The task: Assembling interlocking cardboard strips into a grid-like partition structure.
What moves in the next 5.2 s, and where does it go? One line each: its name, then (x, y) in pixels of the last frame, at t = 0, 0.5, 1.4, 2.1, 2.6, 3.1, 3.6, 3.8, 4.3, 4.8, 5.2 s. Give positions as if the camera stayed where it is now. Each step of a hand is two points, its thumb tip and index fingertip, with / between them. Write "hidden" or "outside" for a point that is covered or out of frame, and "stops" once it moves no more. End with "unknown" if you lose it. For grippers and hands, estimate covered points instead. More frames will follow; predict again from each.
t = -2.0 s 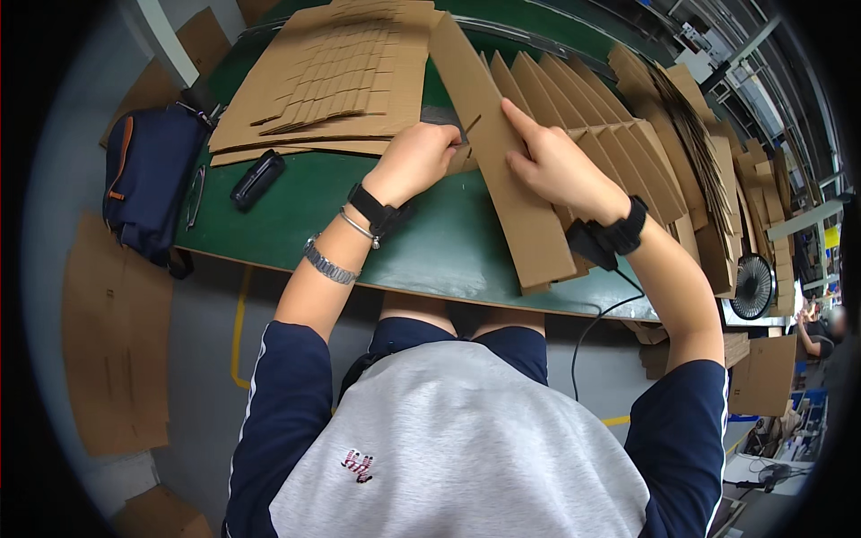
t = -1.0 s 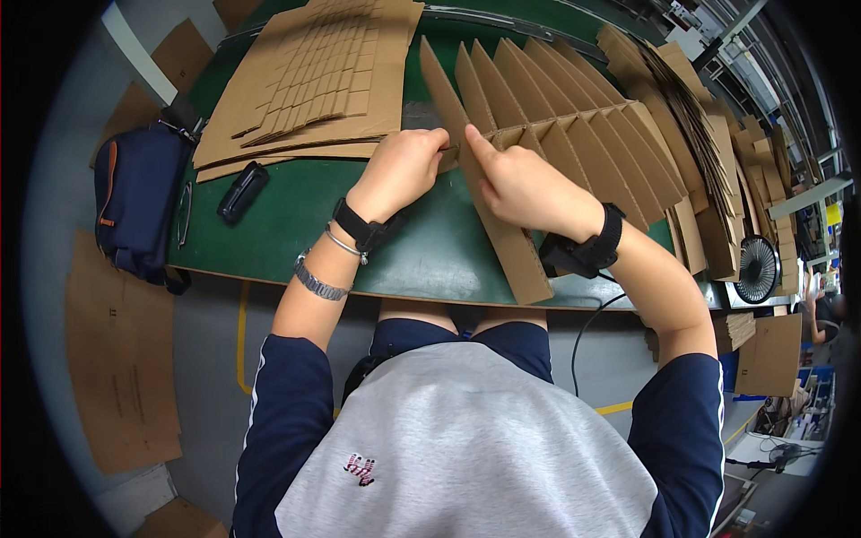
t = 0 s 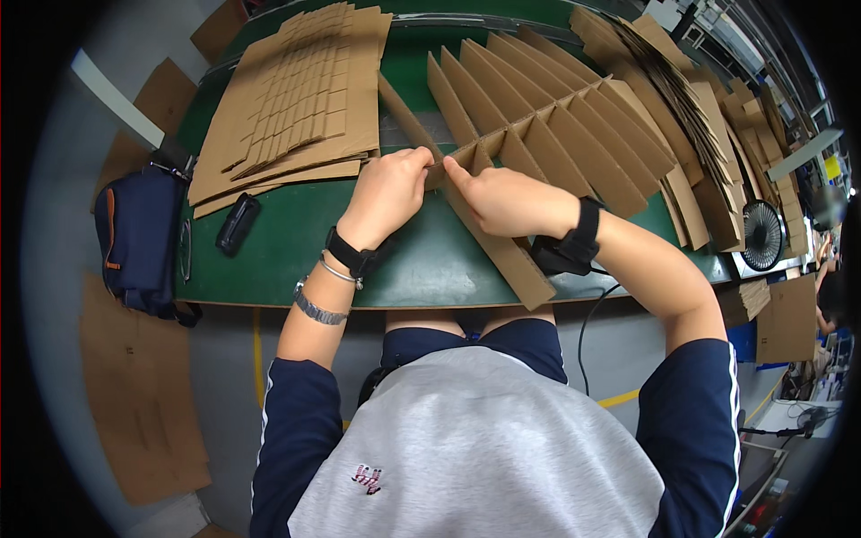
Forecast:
cardboard partition assembly: (538, 124) (525, 122) (517, 132) (529, 125) (534, 127) (521, 146) (455, 116) (438, 97) (603, 20) (705, 92) (714, 101)
single-slot cardboard strip: (443, 168) (436, 163) (445, 166) hidden hidden (447, 170) (378, 120) (327, 81) hidden hidden hidden
single-slot cardboard strip: hidden (647, 121) (618, 65) (424, 154) (427, 161) (420, 188) (326, 126) (283, 82) hidden hidden hidden
left hand: (421, 172)/(424, 164) (415, 173)/(433, 153) (392, 190)/(387, 177) (392, 180)/(393, 167) (400, 183)/(397, 174) (413, 192)/(412, 186) (309, 114)/(309, 109) (268, 74)/(265, 71) outside (685, 107)/(664, 78) (517, 91)/(498, 67)
right hand: (484, 206)/(456, 155) (675, 127)/(674, 124) (633, 85)/(614, 77) (431, 161)/(426, 144) (454, 184)/(442, 129) (444, 235)/(430, 178) (557, 96)/(567, 68) (542, 98)/(554, 91) (691, 80)/(682, 81) (722, 146)/(719, 142) (779, 135)/(781, 119)

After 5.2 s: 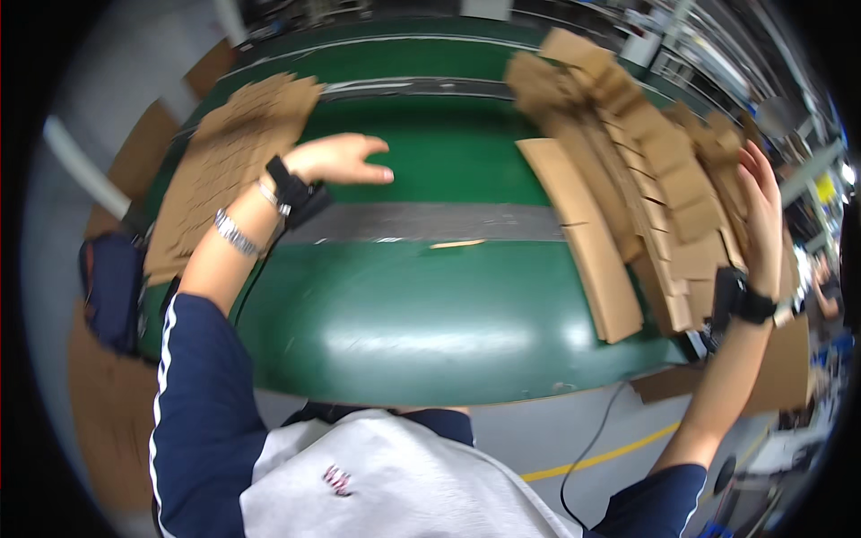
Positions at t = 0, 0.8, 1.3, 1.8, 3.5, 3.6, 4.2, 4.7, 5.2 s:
long multi-slot cardboard strip: hidden (215, 177) (230, 149) (330, 231) (351, 265) (352, 262) (345, 270) (344, 265) (342, 263)
single-slot cardboard strip: (585, 226) (588, 209) (594, 205) (540, 205) (473, 191) (470, 192) (461, 216) (470, 209) (471, 209)
single-slot cardboard strip: hidden hidden hidden hidden (459, 236) (459, 236) (459, 236) (544, 220) (551, 220)
left hand: (387, 178)/(381, 148) (212, 187)/(205, 198) (223, 181)/(225, 159) (275, 303)/(291, 253) (447, 211)/(444, 207) (447, 212)/(444, 208) (422, 224)/(420, 215) (424, 226)/(416, 223) (422, 226)/(417, 221)
right hand: (743, 167)/(747, 142) (590, 251)/(614, 234) (589, 239)/(625, 221) (524, 240)/(574, 209) (505, 211)/(499, 174) (500, 219)/(491, 180) (526, 211)/(535, 187) (599, 245)/(616, 236) (586, 255)/(629, 235)

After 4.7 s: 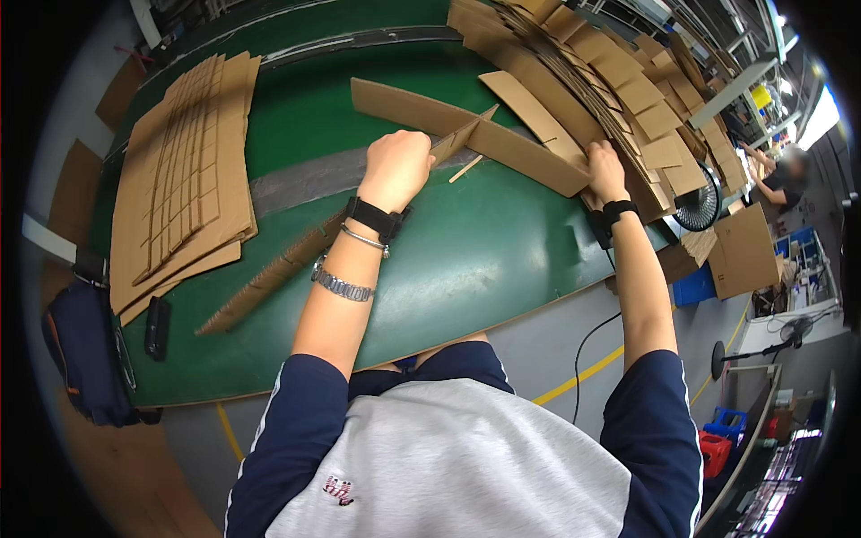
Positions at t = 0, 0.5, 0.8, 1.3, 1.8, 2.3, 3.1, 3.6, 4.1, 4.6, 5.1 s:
long multi-slot cardboard strip: (350, 215) (347, 214) (347, 225) (347, 227) (347, 228) (345, 228) (346, 229) (335, 244) stops
single-slot cardboard strip: (552, 134) (561, 132) (508, 72) (449, 122) (461, 134) (469, 130) (481, 146) (458, 162) (457, 169) (458, 165) (460, 160)
single-slot cardboard strip: hidden hidden hidden (554, 135) (554, 135) (554, 135) (554, 135) (549, 134) (550, 139) (483, 124) (429, 147)
left hand: (429, 159)/(419, 158) (427, 159)/(419, 156) (428, 158)/(432, 146) (429, 157)/(442, 140) (430, 154)/(437, 145) (429, 158)/(431, 143) (428, 161)/(450, 133) (415, 179)/(408, 173) (417, 175)/(413, 169) unknown
right hand: (577, 162)/(590, 153) (568, 172)/(601, 150) (530, 140)/(561, 73) (499, 165)/(492, 112) (496, 171)/(478, 130) (496, 162)/(471, 126) (541, 148)/(534, 115) (580, 177)/(597, 159) (581, 171)/(592, 162) (518, 155)/(523, 97) (489, 180)/(476, 121)

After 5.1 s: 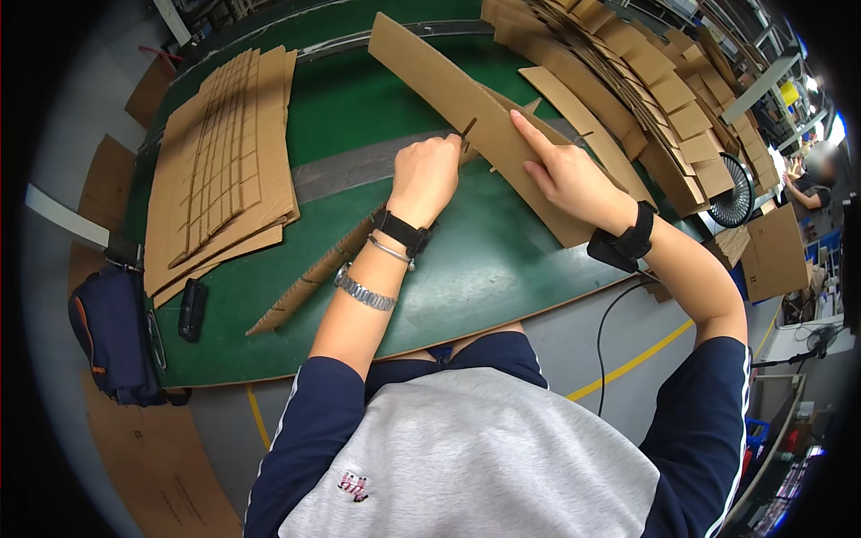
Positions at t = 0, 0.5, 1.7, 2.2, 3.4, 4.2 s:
long multi-slot cardboard strip: (370, 226) (370, 223) (374, 189) (382, 194) (389, 207) (411, 204)
single-slot cardboard strip: (518, 114) (515, 119) (511, 131) (530, 123) (535, 118) (534, 116)
single-slot cardboard strip: (494, 131) (496, 127) (478, 140) (500, 132) (514, 130) (516, 129)
single-slot cardboard strip: (482, 121) (481, 140) (457, 143) (465, 141) (487, 142) (494, 142)
single-slot cardboard strip: (589, 130) (589, 130) (589, 130) (604, 80) (451, 147) (468, 152)
left hand: (451, 154)/(448, 152) (449, 153)/(466, 112) (433, 147)/(446, 126) (440, 152)/(436, 149) (432, 160)/(432, 159) (434, 177)/(427, 104)
right hand: (530, 166)/(516, 108) (521, 177)/(493, 123) (562, 110)/(550, 87) (631, 101)/(640, 102) (490, 184)/(464, 144) (522, 190)/(487, 150)

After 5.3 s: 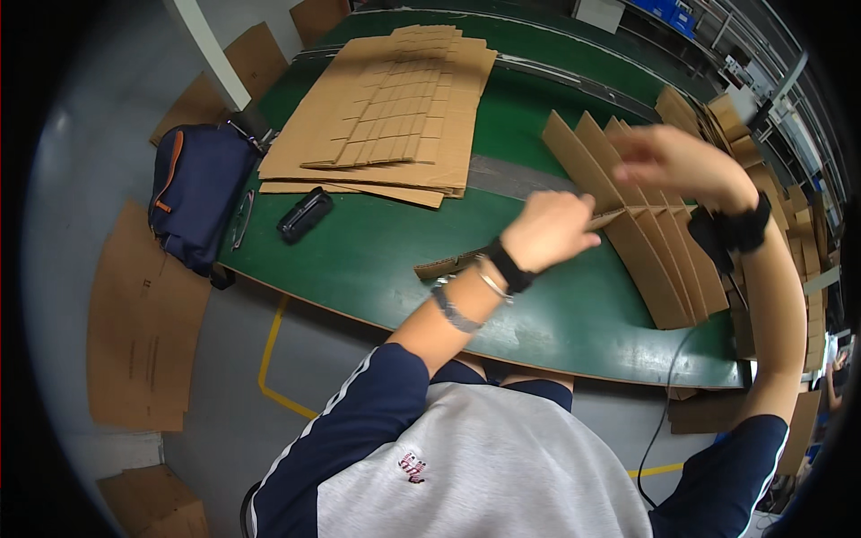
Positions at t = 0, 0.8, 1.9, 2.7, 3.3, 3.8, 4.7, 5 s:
long multi-slot cardboard strip: (565, 231) (581, 211) (583, 219) (562, 225) (595, 216) (588, 208) (583, 211) (568, 198)
single-slot cardboard strip: (683, 218) (668, 205) (685, 213) (666, 219) (689, 216) (674, 216) (682, 223) (672, 217)
single-slot cardboard strip: (667, 219) (648, 208) (659, 214) (640, 220) (665, 216) (657, 215) (657, 220) (654, 212)
single-slot cardboard strip: (648, 221) (628, 210) (632, 217) (614, 221) (638, 210) (636, 211) (635, 217) (631, 206)
single-slot cardboard strip: (624, 225) (602, 214) (600, 218) (582, 221) (607, 212) (613, 210) (609, 215) (603, 203)
bundle of cardboard strips: hidden hidden (837, 218) (814, 244) (832, 222) (715, 218) (708, 241) (708, 241)
single-slot cardboard strip: hidden hidden hidden hidden hidden hidden (708, 237) (753, 183)
left hand: (589, 237)/(579, 210) (388, 126)/(365, 108) (541, 234)/(519, 229) (524, 234)/(494, 235) (543, 221)/(529, 215) (550, 200)/(549, 193) (556, 207)/(553, 199) (553, 196)/(545, 194)
right hand: (618, 177)/(614, 144) (717, 168)/(714, 160) (812, 259)/(817, 274) (794, 300)/(795, 304) (841, 253)/(844, 257) (735, 281)/(741, 284) (709, 283)/(717, 282) (760, 233)/(765, 215)

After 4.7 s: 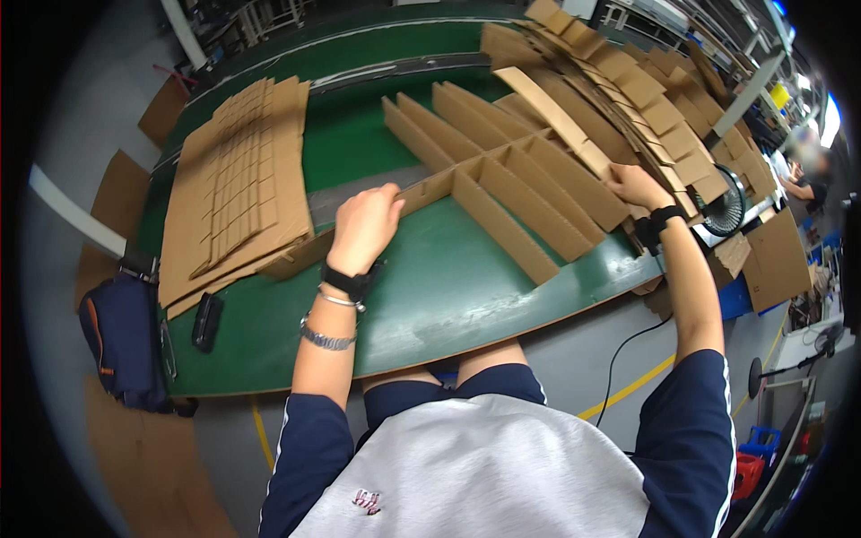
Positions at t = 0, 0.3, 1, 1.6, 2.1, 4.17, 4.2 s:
long multi-slot cardboard strip: (428, 191) (406, 188) (403, 200) stops
single-slot cardboard strip: (535, 145) (522, 146) (522, 145) (506, 139) (523, 143) stops
single-slot cardboard strip: (483, 167) (472, 159) (473, 161) (460, 164) (473, 167) stops
single-slot cardboard strip: (456, 180) (443, 173) (446, 169) (436, 181) (443, 181) stops
single-slot cardboard strip: (581, 141) (591, 65) (422, 181) (409, 200) (416, 200) stops
single-slot cardboard strip: hidden hidden hidden hidden (578, 140) (384, 216) (388, 219)
left hand: (399, 202)/(394, 197) (390, 195)/(383, 197) (391, 205)/(389, 200) (383, 211)/(407, 180) (373, 225)/(370, 185) (360, 235)/(371, 202) (362, 236)/(370, 202)
right hand: (604, 182)/(614, 176) (623, 109)/(621, 89) (464, 208)/(437, 166) (467, 186)/(451, 143) (603, 173)/(613, 170) (589, 169)/(596, 162) (592, 177)/(599, 170)

